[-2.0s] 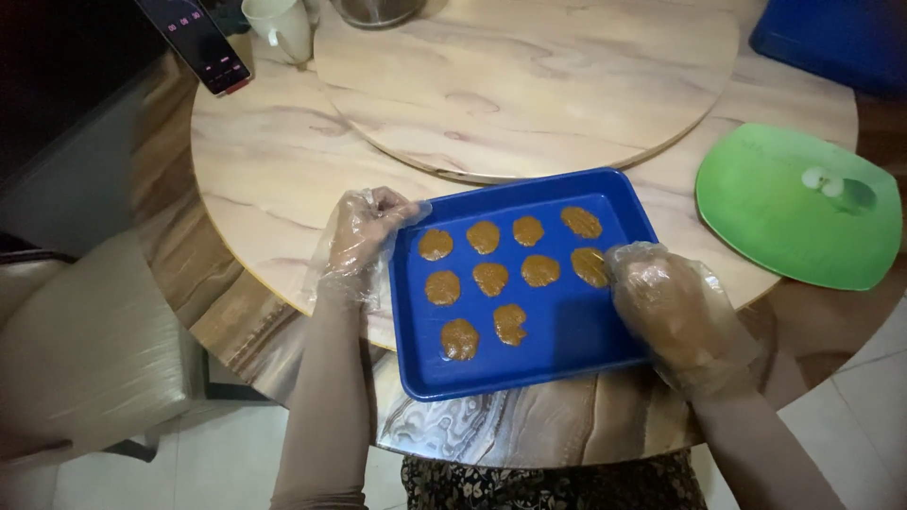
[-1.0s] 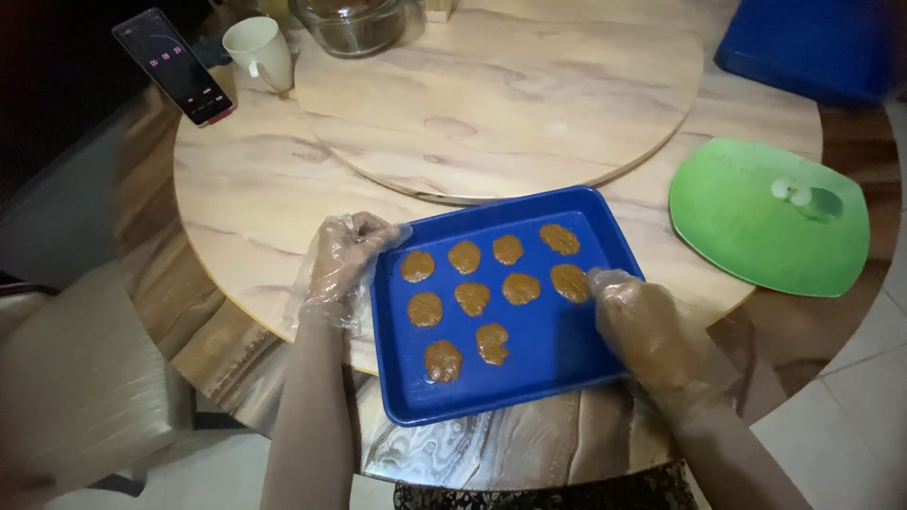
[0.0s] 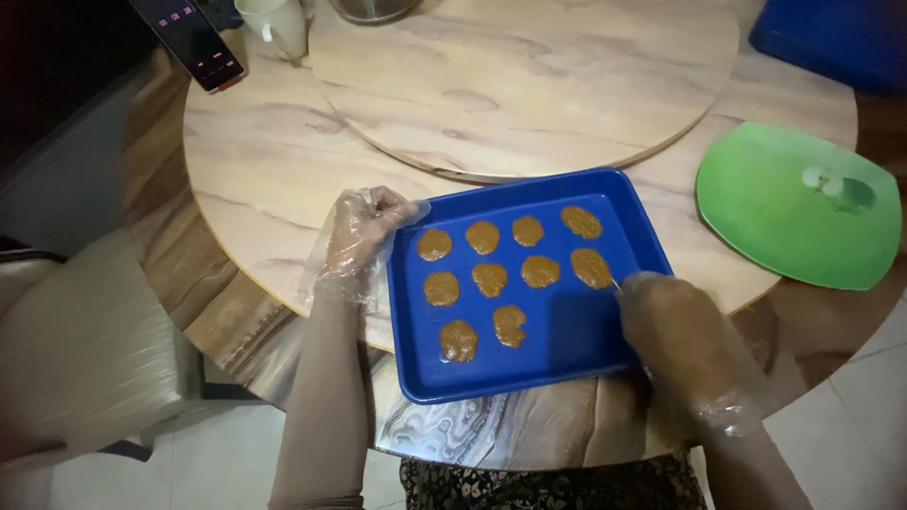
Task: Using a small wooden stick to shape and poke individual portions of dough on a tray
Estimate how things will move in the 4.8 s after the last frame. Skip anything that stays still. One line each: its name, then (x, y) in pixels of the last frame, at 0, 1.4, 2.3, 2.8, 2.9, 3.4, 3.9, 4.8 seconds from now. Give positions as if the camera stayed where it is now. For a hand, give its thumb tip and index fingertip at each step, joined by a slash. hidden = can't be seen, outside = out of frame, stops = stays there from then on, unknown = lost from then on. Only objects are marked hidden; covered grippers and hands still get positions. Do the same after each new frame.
small wooden stick: (614, 282) (619, 286) (602, 287) (603, 283) (603, 281) (590, 272) (591, 267) (587, 262)
right hand: (629, 294)/(631, 305) (652, 298)/(641, 318) (623, 283)/(634, 305) (622, 278)/(630, 296) (627, 273)/(632, 289) (615, 273)/(619, 291) (618, 279)/(625, 284) (624, 264)/(627, 272)

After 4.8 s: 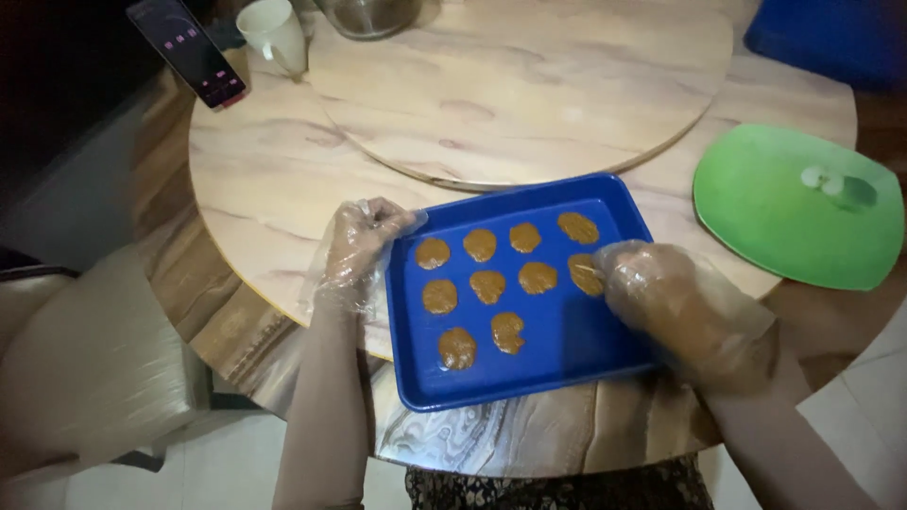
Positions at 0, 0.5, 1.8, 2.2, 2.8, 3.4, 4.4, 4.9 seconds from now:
small wooden stick: (585, 266) (590, 255) (576, 283) (575, 276) (580, 261) (596, 298) (608, 296) (611, 283)
right hand: (622, 267)/(626, 275) (649, 259)/(640, 245) (587, 288)/(603, 305) (583, 280)/(598, 298) (597, 273)/(603, 287) (603, 301)/(613, 319) (629, 317)/(630, 304) (636, 306)/(640, 310)

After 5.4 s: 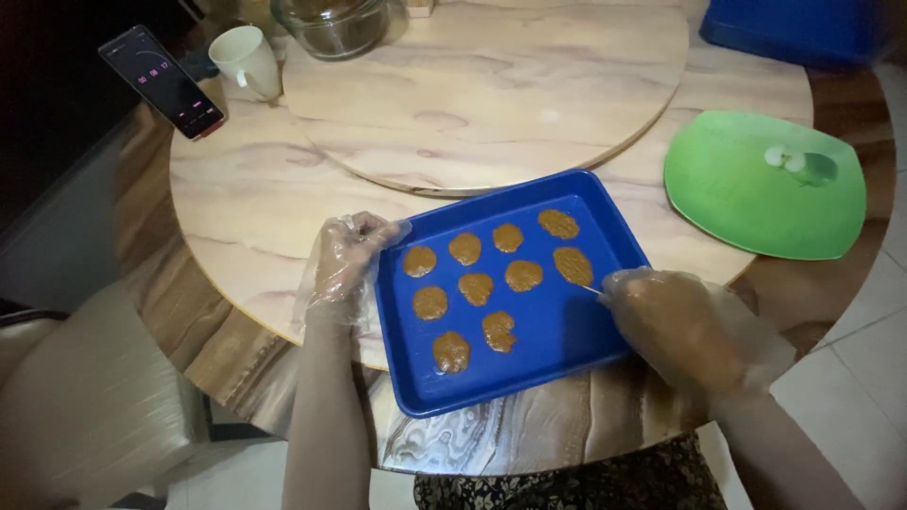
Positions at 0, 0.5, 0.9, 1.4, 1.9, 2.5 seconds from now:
small wooden stick: (590, 289) (575, 282) (565, 236) (563, 251) (558, 259) (565, 250)
right hand: (607, 301)/(612, 298) (581, 282)/(597, 298) (579, 235)/(583, 230) (588, 260)/(596, 266) (575, 261)/(592, 272) (595, 241)/(594, 250)

